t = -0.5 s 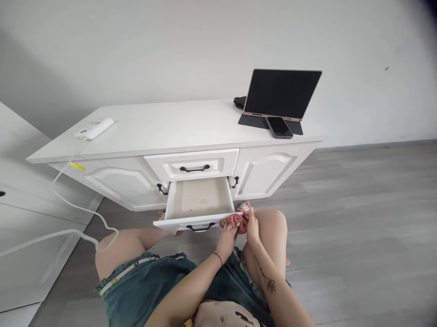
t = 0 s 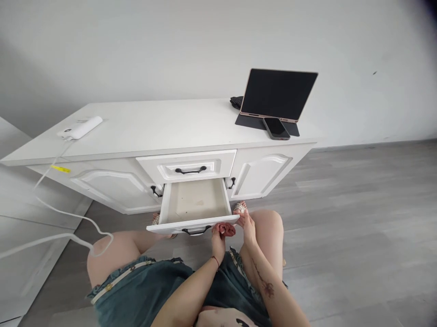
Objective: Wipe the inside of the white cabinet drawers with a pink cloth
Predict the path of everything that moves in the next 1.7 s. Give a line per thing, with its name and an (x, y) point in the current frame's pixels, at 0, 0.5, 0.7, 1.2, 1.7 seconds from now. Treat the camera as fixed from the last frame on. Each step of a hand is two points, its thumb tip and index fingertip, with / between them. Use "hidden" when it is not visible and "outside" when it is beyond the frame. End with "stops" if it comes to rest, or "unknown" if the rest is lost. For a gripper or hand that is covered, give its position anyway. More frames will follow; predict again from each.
pink cloth: (223, 229) (215, 233) (200, 236) (173, 237) (163, 235)

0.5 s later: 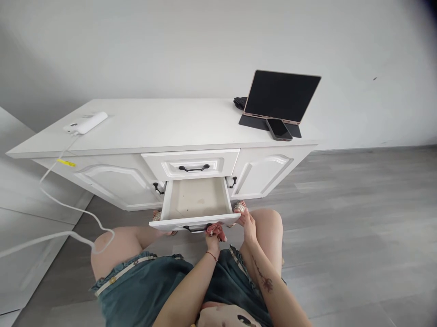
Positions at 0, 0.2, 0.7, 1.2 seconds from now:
pink cloth: (216, 231) (201, 233) (175, 234) (166, 231)
left hand: (218, 228)/(214, 229) (206, 231)/(201, 232) (179, 231)/(174, 232) (176, 229)/(173, 228)

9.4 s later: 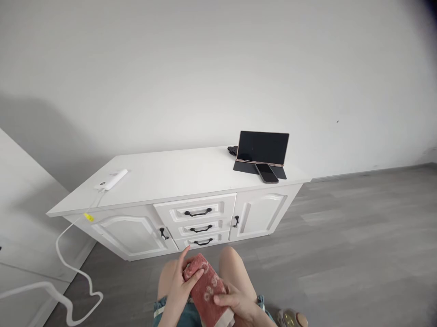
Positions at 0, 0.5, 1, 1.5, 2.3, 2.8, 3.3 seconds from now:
pink cloth: (207, 291) (224, 285) (240, 285) (225, 253) (245, 256) (213, 211) (176, 244)
white drawer with black handle: (197, 210) (197, 210) (197, 210) (197, 210) (196, 219) (195, 244) (197, 262)
left hand: (201, 266)/(192, 247) (205, 256)/(204, 245) (196, 303)/(197, 290) (207, 265)/(204, 260) (197, 223)/(194, 226) (198, 249)/(195, 250) (198, 268)/(194, 270)
right hand: (215, 292)/(200, 278) (228, 296)/(220, 276) (245, 295)/(236, 277) (228, 262)/(227, 255) (247, 263)/(246, 261) (217, 206)/(214, 207) (188, 247)/(177, 240)

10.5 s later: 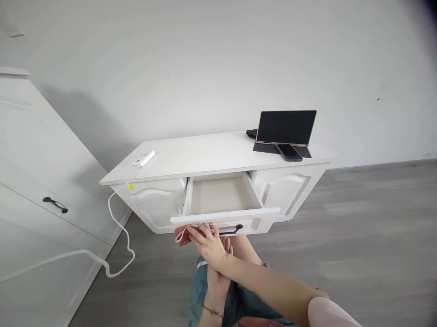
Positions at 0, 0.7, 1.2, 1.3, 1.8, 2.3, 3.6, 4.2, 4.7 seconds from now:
pink cloth: (187, 233) (218, 233) (259, 227) (263, 224) (223, 223) (227, 222) (260, 236) (243, 251) (243, 251)
white drawer with black handle: (225, 223) (223, 222) (223, 222) (223, 222) (223, 223) (223, 223) (218, 195) (217, 184) (217, 184)
left hand: (216, 248)/(218, 239) (214, 251)/(208, 242) (226, 226)/(223, 223) (225, 226)/(223, 224) (221, 229)/(222, 225) (224, 232)/(222, 228) (220, 199)/(219, 200) (217, 188)/(217, 190) (218, 187)/(217, 189)
right hand: (197, 243)/(188, 234) (220, 246)/(214, 238) (266, 235)/(258, 229) (271, 231)/(262, 226) (227, 233)/(223, 225) (243, 228)/(235, 225) (260, 244)/(259, 241) (248, 258)/(238, 252) (248, 258)/(239, 253)

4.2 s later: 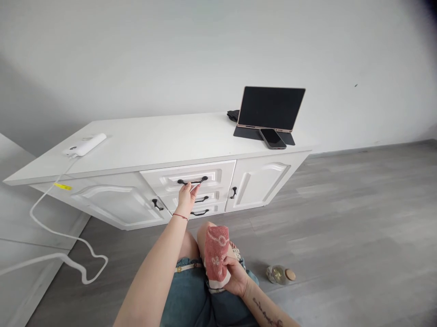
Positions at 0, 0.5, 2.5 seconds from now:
left hand: (190, 182)/(189, 185) (190, 181)/(189, 184) (195, 206)/(196, 207)

